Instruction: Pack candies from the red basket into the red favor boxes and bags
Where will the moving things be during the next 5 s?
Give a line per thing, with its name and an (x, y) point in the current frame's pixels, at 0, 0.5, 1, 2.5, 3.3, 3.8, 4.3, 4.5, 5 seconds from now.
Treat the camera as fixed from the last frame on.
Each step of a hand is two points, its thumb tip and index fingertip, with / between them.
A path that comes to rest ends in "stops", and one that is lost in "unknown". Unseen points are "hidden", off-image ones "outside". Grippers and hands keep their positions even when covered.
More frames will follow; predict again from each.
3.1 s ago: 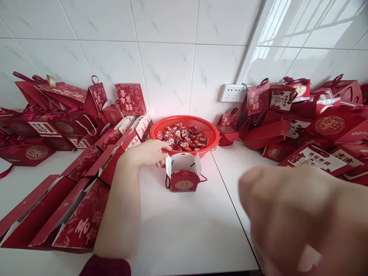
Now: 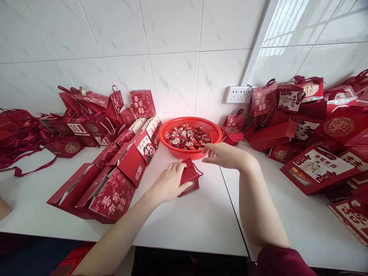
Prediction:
small red favor box with gold emblem and red cord: (188, 178) (191, 191) (189, 183) (117, 115) (126, 114) (126, 112) (122, 119) stops
left hand: (192, 184)/(189, 167) (186, 192)/(191, 170) (184, 199)/(188, 178) (119, 104)/(107, 103) (133, 115)/(121, 114) (135, 112)/(121, 111) (160, 63)/(146, 67) (182, 36)/(175, 56) (209, 161)/(209, 166)
right hand: (204, 159)/(205, 155) (202, 161)/(201, 156) (204, 160)/(204, 156) (215, 151)/(215, 152) (216, 148)/(215, 148) (218, 146)/(217, 144) (249, 139)/(248, 140) (263, 147)/(260, 149) (229, 145)/(227, 144)

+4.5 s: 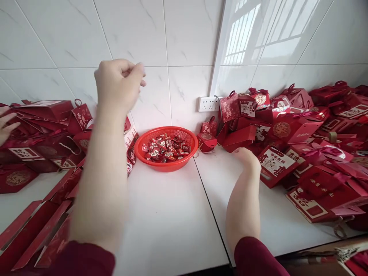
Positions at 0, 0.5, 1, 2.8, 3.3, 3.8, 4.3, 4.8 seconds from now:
small red favor box with beige rope handles: (207, 143) (206, 143) (210, 183) (169, 203) (168, 201) (163, 196) stops
left hand: (139, 68)/(139, 81) (182, 182)/(184, 186) (165, 163)/(166, 170) (158, 186)/(167, 178) (155, 185)/(153, 186) (153, 180)/(152, 180) (154, 182)/(152, 184) (157, 173)/(152, 178)
right hand: (233, 154)/(232, 155) (206, 154)/(205, 152) (209, 159)/(206, 162) (176, 188)/(177, 184) (169, 211)/(165, 202) (160, 198)/(161, 199) (163, 147)/(162, 143) (171, 140)/(167, 135)

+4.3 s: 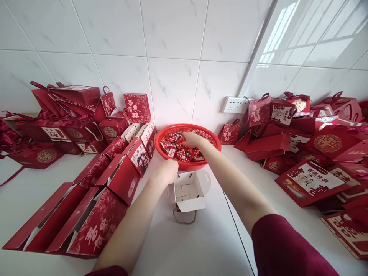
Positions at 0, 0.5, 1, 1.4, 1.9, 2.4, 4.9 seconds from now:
red candy packet with wedding couple picture: hidden (191, 137) (193, 142) (201, 146) (202, 147) (200, 143) hidden
left hand: (176, 177)/(174, 180) (183, 169)/(176, 173) (196, 153)/(196, 145) (199, 152)/(196, 146) (195, 157)/(193, 155) (194, 153)/(193, 153) (185, 177)/(181, 181)
right hand: (184, 142)/(183, 138) (195, 136)/(190, 131) (207, 150)/(201, 148) (206, 155)/(201, 155) (210, 152)/(211, 157) (209, 151)/(209, 158) unknown

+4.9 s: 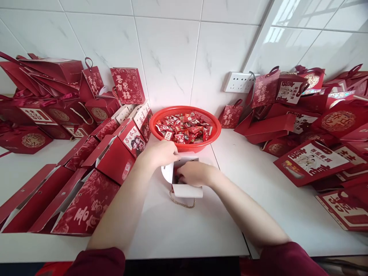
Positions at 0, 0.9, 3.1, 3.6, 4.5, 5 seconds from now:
left hand: (179, 158)/(175, 163) (174, 153)/(167, 155) (174, 145)/(172, 141) (177, 145)/(173, 143) (189, 135)/(190, 122) (190, 134)/(185, 122)

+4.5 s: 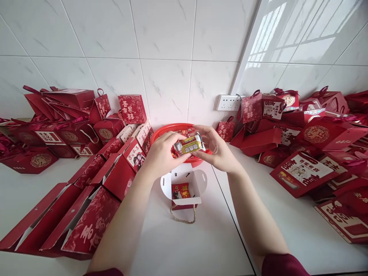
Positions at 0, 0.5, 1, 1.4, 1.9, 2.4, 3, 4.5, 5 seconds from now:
yellow and silver wrapped candy: (189, 145) (187, 143) (195, 158) (191, 145) (192, 148) (193, 149) (194, 150) (181, 144) (181, 144)
left hand: (188, 153)/(188, 142) (188, 152)/(184, 142) (193, 152)/(190, 147) (185, 141)/(183, 143) (184, 147)/(184, 146) (186, 149)/(186, 148) (186, 148)/(184, 151) (173, 160)/(170, 163) (173, 160)/(170, 164)
right hand: (194, 153)/(193, 129) (201, 146)/(197, 132) (195, 147)/(196, 150) (200, 142)/(196, 143) (200, 145)/(198, 146) (202, 148)/(199, 148) (201, 148)/(199, 149) (185, 156)/(185, 151) (192, 152)/(185, 153)

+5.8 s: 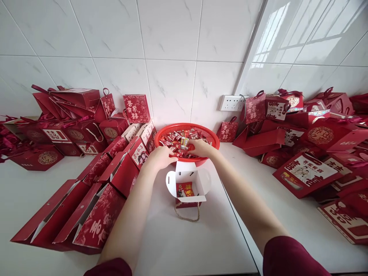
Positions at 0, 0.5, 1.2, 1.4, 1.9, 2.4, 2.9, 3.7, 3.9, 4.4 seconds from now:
small red and orange wrapped candy: (187, 152) (198, 192) stops
small dark red wrapped candy: hidden hidden hidden hidden hidden hidden hidden (199, 147) (197, 148) (195, 155)
left hand: (177, 159)/(175, 159) (184, 167)/(173, 172) (175, 152)/(172, 154) (176, 153)/(173, 156) (177, 153)/(179, 152) (177, 153)/(180, 155) (177, 153)/(180, 158) (193, 147)/(192, 146) (195, 152)/(192, 153) (196, 150)/(193, 151)
right hand: (188, 153)/(187, 148) (200, 176)/(193, 164) (190, 161)/(185, 163) (188, 156)/(179, 154) (187, 161)/(182, 158) (186, 157)/(184, 153) (183, 158)/(184, 157) (194, 153)/(191, 141) (197, 150)/(194, 146) (196, 158)/(199, 149)

